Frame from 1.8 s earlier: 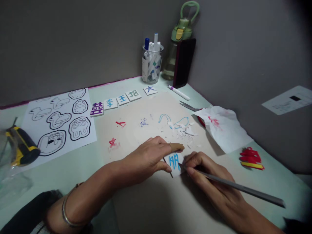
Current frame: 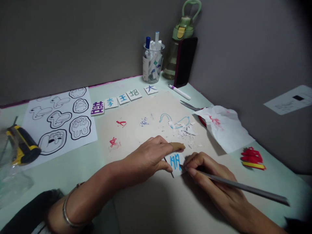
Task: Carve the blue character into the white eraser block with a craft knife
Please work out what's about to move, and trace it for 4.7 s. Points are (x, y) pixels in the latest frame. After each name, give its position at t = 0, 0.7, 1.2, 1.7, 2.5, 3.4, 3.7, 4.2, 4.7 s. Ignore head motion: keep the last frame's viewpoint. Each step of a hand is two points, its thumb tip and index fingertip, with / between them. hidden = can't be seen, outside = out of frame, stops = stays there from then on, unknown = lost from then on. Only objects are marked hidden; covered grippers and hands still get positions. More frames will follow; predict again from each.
white eraser block with blue character: (175, 163) (176, 163) (175, 163) (175, 164) (175, 164) (176, 163) (176, 164) (178, 171) (180, 173)
silver craft knife: (234, 185) (235, 186) (235, 187) (237, 189) (237, 190) (239, 187) (240, 186) stops
left hand: (174, 167)/(186, 150) (174, 167)/(186, 149) (174, 167)/(185, 149) (174, 168)/(185, 149) (174, 167)/(185, 149) (180, 177)/(180, 147) (172, 168)/(180, 151) (167, 175)/(178, 157) (176, 185)/(180, 155)
right hand: (191, 167)/(192, 176) (191, 168)/(191, 177) (192, 170)/(192, 179) (191, 172)/(193, 181) (193, 172)/(194, 182) (193, 169)/(196, 180) stops

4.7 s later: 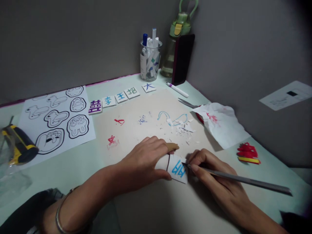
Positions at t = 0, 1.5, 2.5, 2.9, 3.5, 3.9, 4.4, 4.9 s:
silver craft knife: (236, 178) (239, 186) (240, 190) (240, 191) (240, 193) (239, 193) (235, 186) (235, 175)
left hand: (174, 181)/(178, 151) (183, 188)/(175, 154) (181, 187)/(173, 154) (182, 187)/(174, 154) (185, 187)/(173, 155) (185, 187)/(174, 155) (192, 189)/(173, 152) (180, 182)/(184, 153)
right hand: (192, 163)/(194, 173) (193, 165)/(195, 176) (193, 168)/(195, 179) (193, 169)/(194, 180) (192, 171)/(193, 182) (192, 171)/(194, 182) (191, 167)/(193, 179) (192, 165)/(198, 177)

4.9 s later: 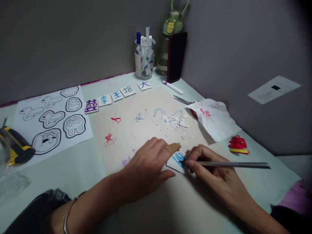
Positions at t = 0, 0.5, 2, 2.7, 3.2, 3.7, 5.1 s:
white eraser block with blue character: (178, 161) (177, 159) (176, 164) (176, 163) (177, 164) (201, 138) (171, 153)
silver craft knife: (225, 164) (228, 168) (231, 186) (237, 187) (200, 178) (231, 162) (205, 175)
left hand: (176, 174)/(179, 147) (174, 174)/(177, 146) (167, 168)/(176, 148) (172, 177)/(179, 142) (171, 164)/(183, 160) (161, 145)/(166, 133) (166, 149)/(165, 131)
right hand: (187, 158)/(193, 169) (188, 159)/(192, 170) (188, 165)/(191, 177) (191, 168)/(195, 181) (178, 174)/(181, 147) (197, 149)/(219, 128) (184, 160)/(187, 138)

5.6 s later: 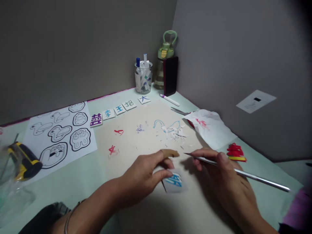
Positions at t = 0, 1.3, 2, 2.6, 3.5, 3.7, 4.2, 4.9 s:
white eraser block with blue character: (174, 181) (167, 169) stops
silver craft knife: (236, 172) (222, 177) (214, 175) (213, 175) (211, 174) (211, 172) (212, 174) (212, 176)
left hand: (172, 173)/(179, 157) (169, 183)/(173, 152) (169, 182)/(174, 153) (169, 182)/(172, 153) (168, 181)/(172, 154) (168, 182)/(171, 154) (168, 182)/(171, 154) (168, 180)/(171, 157)
right hand: (219, 153)/(194, 155) (187, 165)/(186, 168) (183, 168)/(185, 178) (182, 168)/(184, 178) (180, 169)/(182, 178) (180, 168)/(183, 178) stops

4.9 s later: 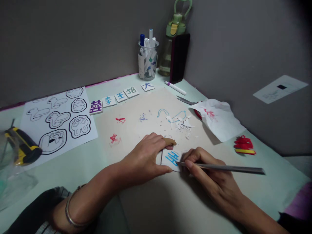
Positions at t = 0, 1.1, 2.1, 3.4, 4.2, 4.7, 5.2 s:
white eraser block with blue character: (172, 160) (172, 160) (177, 163) (176, 165) (176, 165) (176, 166) (178, 166)
silver craft knife: (222, 168) (224, 171) (224, 161) (227, 167) (226, 168) (226, 171) (228, 172)
left hand: (171, 170)/(176, 147) (171, 169)/(176, 147) (162, 166)/(179, 142) (175, 176)/(181, 144) (174, 174)/(182, 146) (177, 179)/(180, 145) (168, 170)/(181, 146)
right hand: (187, 160)/(190, 170) (189, 160)/(190, 172) (191, 154)/(195, 167) (191, 156)/(194, 169) (191, 157)/(194, 170) (190, 158)/(194, 171) (191, 160)/(195, 174)

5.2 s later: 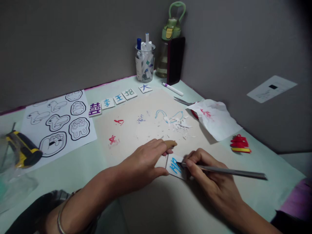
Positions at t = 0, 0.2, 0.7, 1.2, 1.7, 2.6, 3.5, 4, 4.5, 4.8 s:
silver craft knife: (222, 170) (223, 172) (223, 174) (223, 174) (222, 173) (225, 177) (232, 187) (233, 190) (233, 188) (231, 183)
left hand: (166, 170)/(178, 146) (170, 174)/(177, 148) (180, 184)/(181, 147) (170, 174)/(185, 146) (166, 169)/(192, 155) (172, 171)/(187, 147) (180, 182)/(178, 146) (175, 177)/(181, 148) (174, 177)/(180, 147) (177, 179)/(178, 146)
right hand: (188, 159)/(191, 173) (187, 160)/(190, 172) (186, 162)/(191, 175) (188, 163)/(193, 177) (188, 162)/(192, 175) (190, 167)/(194, 180) (191, 167)/(196, 181) (192, 168)/(196, 181) (192, 168)/(197, 181) (191, 165)/(195, 179)

